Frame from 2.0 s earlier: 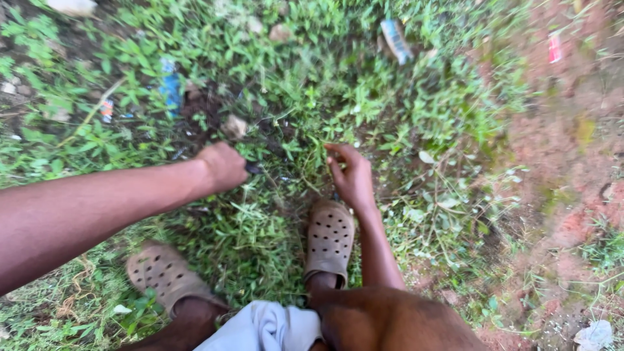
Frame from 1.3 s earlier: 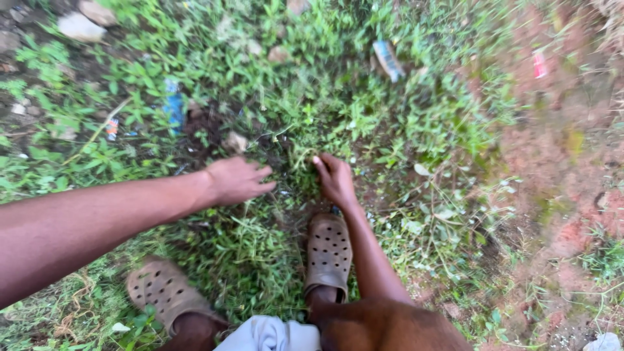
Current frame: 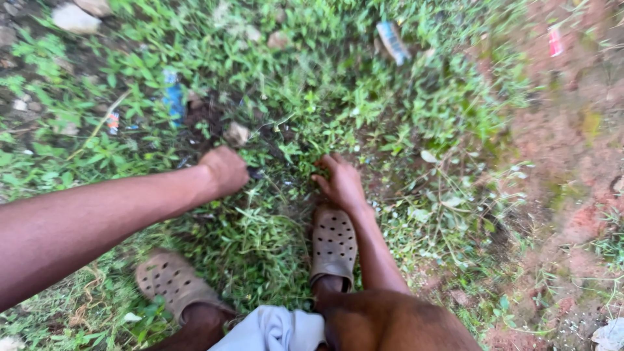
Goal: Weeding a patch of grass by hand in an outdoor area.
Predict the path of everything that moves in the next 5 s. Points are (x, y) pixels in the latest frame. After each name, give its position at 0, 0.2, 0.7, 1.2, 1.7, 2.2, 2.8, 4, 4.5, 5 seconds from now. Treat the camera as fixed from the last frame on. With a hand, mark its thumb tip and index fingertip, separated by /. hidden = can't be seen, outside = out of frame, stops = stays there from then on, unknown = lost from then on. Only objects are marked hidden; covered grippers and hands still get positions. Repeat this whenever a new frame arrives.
leafy green weed sprig: (291, 148) (291, 148) (291, 148) (291, 148) (291, 148) (291, 148) (290, 140) (378, 134) (268, 211) (254, 201)
right hand: (312, 178)/(317, 166) (305, 172)/(315, 160) (310, 172)/(302, 157) (321, 140)/(319, 153) (362, 143)/(351, 153) (307, 163)/(306, 149) (293, 142)/(295, 136) (368, 129)/(364, 126) (279, 227)/(277, 223) (345, 148)/(354, 134)

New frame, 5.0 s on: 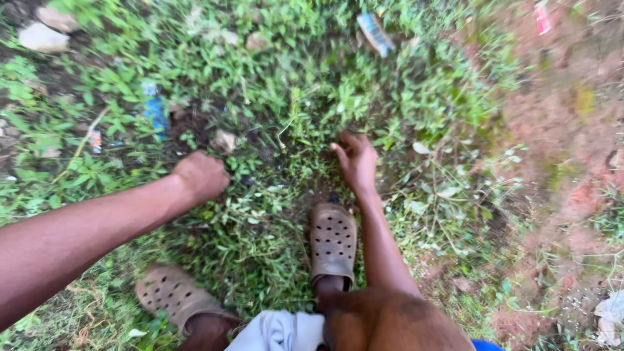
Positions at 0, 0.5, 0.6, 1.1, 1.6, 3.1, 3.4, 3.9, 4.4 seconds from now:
thin weed stem with white buds: (312, 98) (309, 105) (305, 118) (308, 109) (325, 144) (303, 144) (286, 203) (286, 226) hidden
left hand: (206, 187)/(199, 185) (199, 185)/(192, 187) (197, 186)/(192, 187) (198, 187)/(194, 187) (195, 188)/(190, 187) (203, 189)/(200, 189) (219, 177)/(214, 176) (202, 189)/(195, 187) (201, 190)/(193, 189)
right hand: (332, 147)/(341, 132) (321, 121)/(319, 121) (320, 120)/(314, 122) (316, 121)/(311, 126) (324, 133)/(327, 129) (306, 138)/(312, 146) (280, 193)/(291, 191) (324, 147)/(330, 127) (330, 136)/(317, 127)

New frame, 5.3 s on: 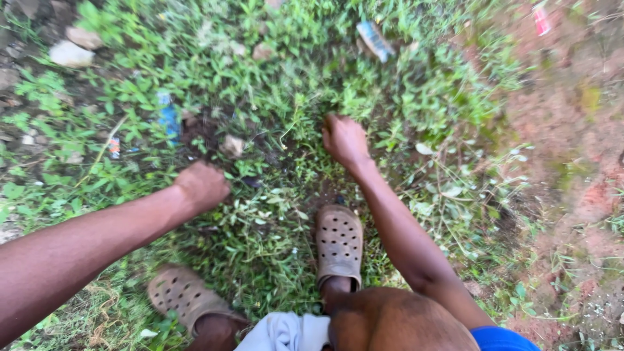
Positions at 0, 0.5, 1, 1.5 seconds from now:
small green weed clump: (331, 116) (328, 122) (327, 133) (331, 136)
left hand: (209, 196)/(206, 190) (204, 192)/(194, 193) stops
right hand: (330, 124)/(327, 127) (332, 133)/(334, 143) (323, 134)/(333, 147) (327, 134)/(328, 147)

